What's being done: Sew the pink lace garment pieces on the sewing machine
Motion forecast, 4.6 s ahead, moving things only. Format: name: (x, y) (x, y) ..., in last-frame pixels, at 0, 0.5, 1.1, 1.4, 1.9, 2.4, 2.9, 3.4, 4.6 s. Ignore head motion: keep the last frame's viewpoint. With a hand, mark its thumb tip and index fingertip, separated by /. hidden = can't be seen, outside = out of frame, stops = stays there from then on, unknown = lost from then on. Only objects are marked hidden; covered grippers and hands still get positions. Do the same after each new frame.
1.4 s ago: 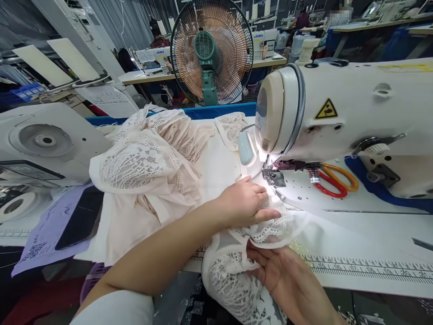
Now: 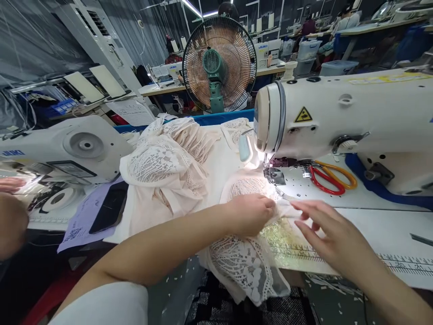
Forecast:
pink lace bra piece: (247, 230) (243, 232) (241, 217) (240, 213) (237, 206) (238, 199) (240, 195) (241, 194) (250, 200)
left hand: (264, 220)/(268, 215) (258, 218)/(272, 216) (265, 216)/(273, 209) (260, 199)/(266, 200) (253, 190)/(266, 191) (254, 181)/(263, 182) (254, 184)/(258, 185) (258, 178)/(244, 182) (255, 187)/(259, 185)
right hand: (297, 224)/(283, 208) (300, 227)/(283, 220) (289, 222)/(273, 214) (281, 214)/(269, 207) (278, 210)/(267, 203) (277, 208)/(267, 203) (279, 208)/(267, 202) (255, 231)/(252, 212) (264, 211)/(269, 197)

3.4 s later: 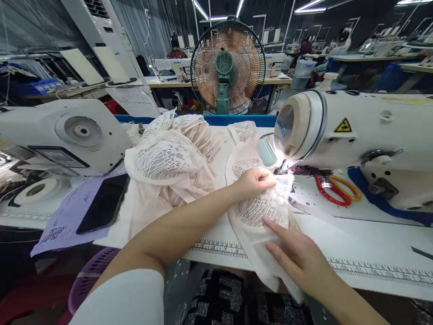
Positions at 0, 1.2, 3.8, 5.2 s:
pink lace bra piece: (257, 199) (261, 205) (265, 186) (257, 167)
left hand: (275, 183)/(261, 187) (267, 193)/(269, 190) (268, 182)/(269, 175) (274, 202)/(273, 193)
right hand: (275, 238)/(268, 218) (278, 217)/(279, 203) (307, 232)/(296, 232) (305, 224)/(282, 199)

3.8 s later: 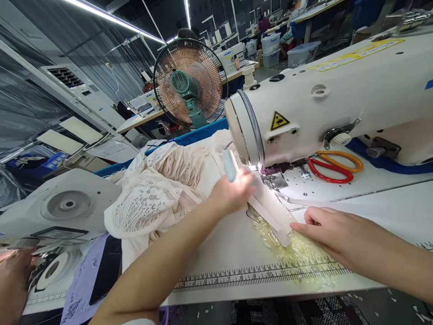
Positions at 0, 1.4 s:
pink lace bra piece: (254, 194) (241, 176)
left hand: (254, 190)/(254, 180) (268, 210)/(267, 197)
right hand: (314, 233)/(302, 236) (311, 222)/(279, 199)

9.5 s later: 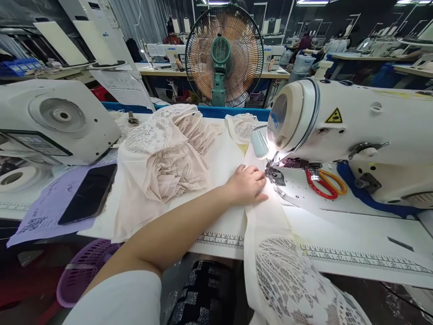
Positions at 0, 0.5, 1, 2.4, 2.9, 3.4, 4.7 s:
pink lace bra piece: (284, 266) (283, 254) (271, 246) (255, 219) (248, 230) (244, 223) (238, 197)
left hand: (267, 197)/(265, 182) (267, 196)/(263, 189) (282, 221)/(269, 212) (275, 216)/(265, 189) (260, 217)/(267, 217) (271, 222)/(277, 209) (257, 175)/(263, 175)

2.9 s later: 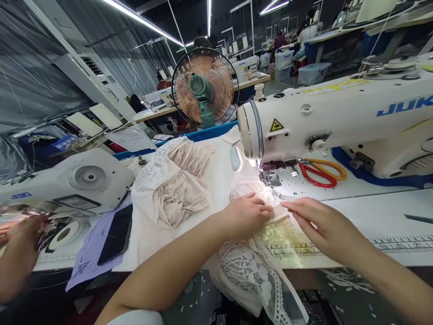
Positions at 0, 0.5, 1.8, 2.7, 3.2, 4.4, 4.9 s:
pink lace bra piece: (249, 239) (246, 233) (238, 209) (245, 205) (250, 211) (255, 210) (255, 208)
left hand: (260, 224)/(268, 222) (270, 226)/(275, 212) (251, 183)/(258, 181) (250, 183)/(245, 185) (244, 198)/(256, 189) (256, 189)/(255, 195) (253, 192)/(254, 193)
right hand: (296, 219)/(278, 212) (296, 218)/(279, 217) (276, 207)/(266, 193) (259, 233)/(254, 220) (261, 218)/(268, 232) (273, 214)/(269, 204) (274, 208)/(269, 200)

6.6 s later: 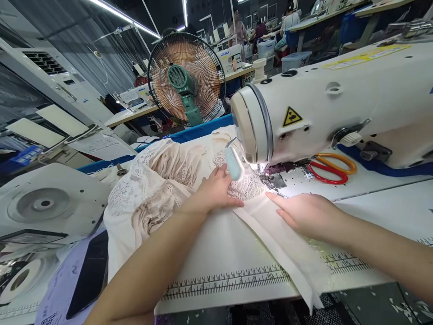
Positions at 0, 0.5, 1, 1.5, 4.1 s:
pink lace bra piece: (250, 190) (249, 184) (253, 189) (242, 177) (246, 172)
pink lace bra piece: (129, 194) (129, 194) (129, 194) (129, 194) (124, 216)
right hand: (282, 210)/(269, 196) (307, 229)/(286, 222) (308, 233)/(294, 235) (298, 220)/(280, 216) (284, 227)/(276, 220)

